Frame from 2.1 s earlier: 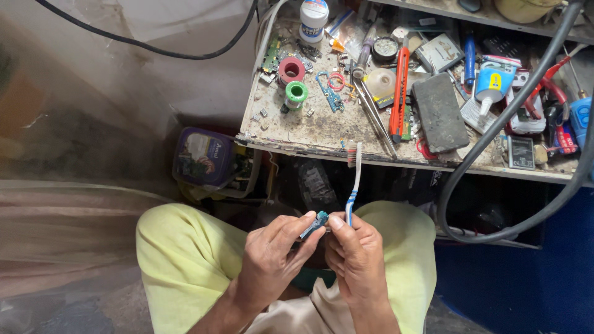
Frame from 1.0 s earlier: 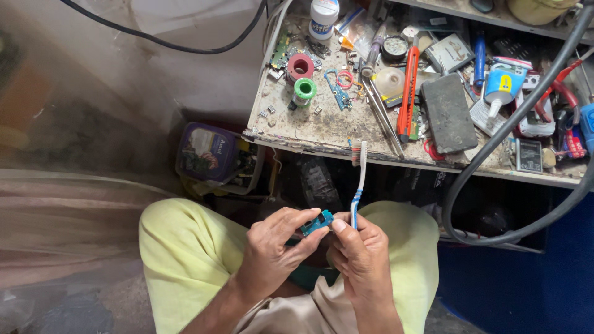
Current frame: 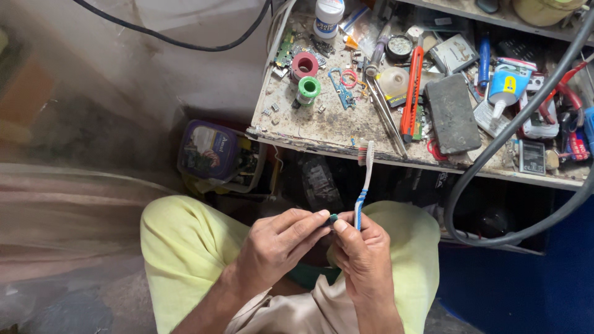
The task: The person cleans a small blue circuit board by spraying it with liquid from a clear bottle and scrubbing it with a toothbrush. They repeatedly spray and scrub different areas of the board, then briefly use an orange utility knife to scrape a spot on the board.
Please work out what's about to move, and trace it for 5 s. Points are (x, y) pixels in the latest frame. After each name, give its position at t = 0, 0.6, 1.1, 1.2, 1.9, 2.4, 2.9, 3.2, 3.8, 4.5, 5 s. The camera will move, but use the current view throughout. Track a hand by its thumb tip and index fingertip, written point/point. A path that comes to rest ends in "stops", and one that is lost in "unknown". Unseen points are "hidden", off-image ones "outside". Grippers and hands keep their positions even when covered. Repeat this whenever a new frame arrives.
small blue circuit board: (328, 221) (320, 224) (320, 223) (320, 223) (328, 223) (330, 223) (316, 224) (316, 223) (314, 224) (317, 229) (309, 224)
left hand: (325, 230)/(323, 212) (323, 233)/(318, 211) (322, 233)/(318, 210) (322, 233)/(318, 210) (325, 235)/(321, 216) (325, 235)/(321, 216) (322, 235)/(320, 214) (316, 235)/(321, 214) (314, 235)/(321, 215) (317, 245)/(321, 218) (310, 234)/(314, 215)

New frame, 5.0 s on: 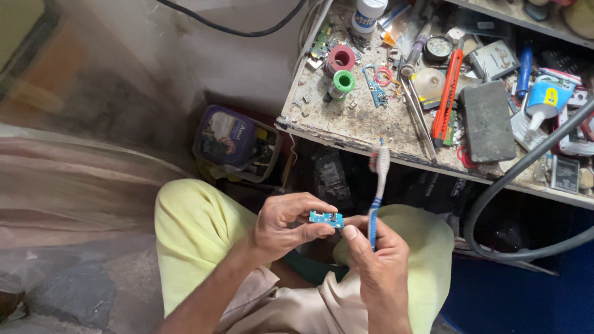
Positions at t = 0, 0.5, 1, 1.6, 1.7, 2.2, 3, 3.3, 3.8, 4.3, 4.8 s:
small blue circuit board: (326, 219) (320, 218) (322, 219) (323, 220) (323, 220) (322, 220) (310, 203) (309, 203) (308, 201) (305, 206) (308, 209)
blue and white toothbrush: (376, 204) (371, 207) (373, 206) (374, 207) (374, 207) (374, 206) (350, 219) (359, 232) (336, 230) (339, 245) (336, 240)
left hand: (327, 230)/(332, 210) (320, 226)/(328, 212) (321, 230)/(328, 212) (320, 231)/(330, 213) (320, 231)/(329, 213) (320, 232)/(328, 213) (315, 217)/(313, 192) (313, 216)/(314, 191) (309, 214)/(311, 190) (310, 215)/(313, 192) (314, 223)/(315, 200)
right hand: (350, 231)/(348, 225) (342, 233)/(343, 221) (342, 232)/(344, 221) (342, 233)/(344, 223) (342, 233)/(344, 223) (343, 232)/(343, 223) (354, 234)/(332, 241) (365, 243)/(346, 253) (347, 245)/(337, 259) (343, 246)/(329, 265) (344, 253)/(332, 271)

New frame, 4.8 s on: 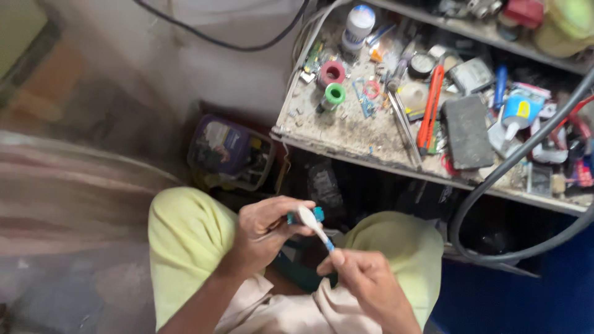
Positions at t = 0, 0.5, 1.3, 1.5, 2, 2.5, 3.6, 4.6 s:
small blue circuit board: (305, 216) (311, 217) (302, 217) (305, 218) (297, 208) (337, 166) (340, 141) (342, 172)
blue and white toothbrush: (330, 247) (340, 247) (358, 262) (332, 246) (408, 244) (542, 141) (500, 120) (500, 120)
orange utility knife: (431, 107) (431, 107) (431, 107) (431, 107) (431, 107) (431, 107) (462, 121) (403, 208)
left hand: (311, 230)/(312, 207) (312, 232)/(312, 207) (307, 229)/(309, 207) (309, 229)/(311, 206) (302, 221)/(303, 198) (341, 181)/(342, 154) (342, 146)/(345, 128) (339, 165)/(347, 154)
right hand: (339, 259)/(327, 278) (350, 266)/(334, 280) (364, 269)/(342, 288) (341, 257)/(325, 276) (412, 260)/(388, 252) (525, 160)/(557, 130) (460, 149)/(465, 149) (409, 230)/(409, 207)

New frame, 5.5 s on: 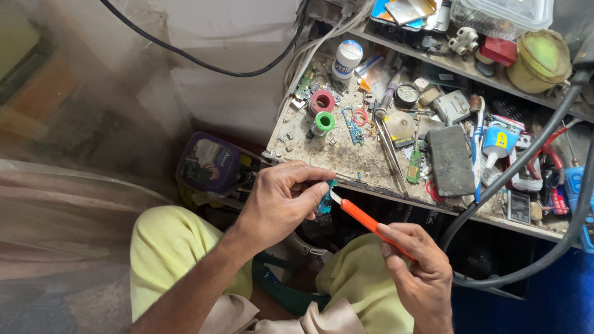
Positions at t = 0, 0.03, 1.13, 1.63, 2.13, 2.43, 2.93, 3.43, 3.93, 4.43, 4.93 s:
small blue circuit board: (327, 197) (327, 197) (349, 167) (355, 161) (354, 156) (352, 156) (353, 157) (353, 156) (353, 156) (352, 156) (348, 159)
orange utility knife: (379, 229) (379, 229) (417, 237) (425, 249) (396, 238) (389, 235) (391, 234) (390, 234) (391, 235) (408, 237) (414, 239)
left hand: (326, 187)/(333, 176) (326, 187)/(333, 176) (344, 160)/(329, 133) (340, 164)/(347, 156) (339, 174)/(349, 165) (340, 172)/(348, 164) (339, 175)/(349, 166) (340, 174)/(348, 166) (340, 174)/(349, 164) (340, 173)/(349, 165) (336, 176)/(345, 167)
right hand: (386, 251)/(383, 229) (386, 251)/(384, 229) (398, 260)/(413, 235) (419, 247)/(422, 230) (375, 206)/(387, 196) (368, 203)/(372, 191) (369, 202)/(372, 191) (368, 201)/(372, 191) (367, 197)/(372, 189) (381, 209)/(392, 197) (404, 230)/(404, 201)

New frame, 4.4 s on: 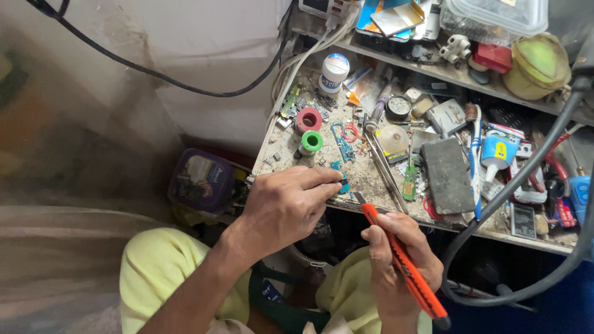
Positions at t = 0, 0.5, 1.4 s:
small blue circuit board: (341, 177) (337, 180) (330, 184)
orange utility knife: (403, 260) (409, 263) (385, 259)
right hand: (373, 230)/(385, 218) (398, 255)/(398, 221) (376, 246)/(372, 218)

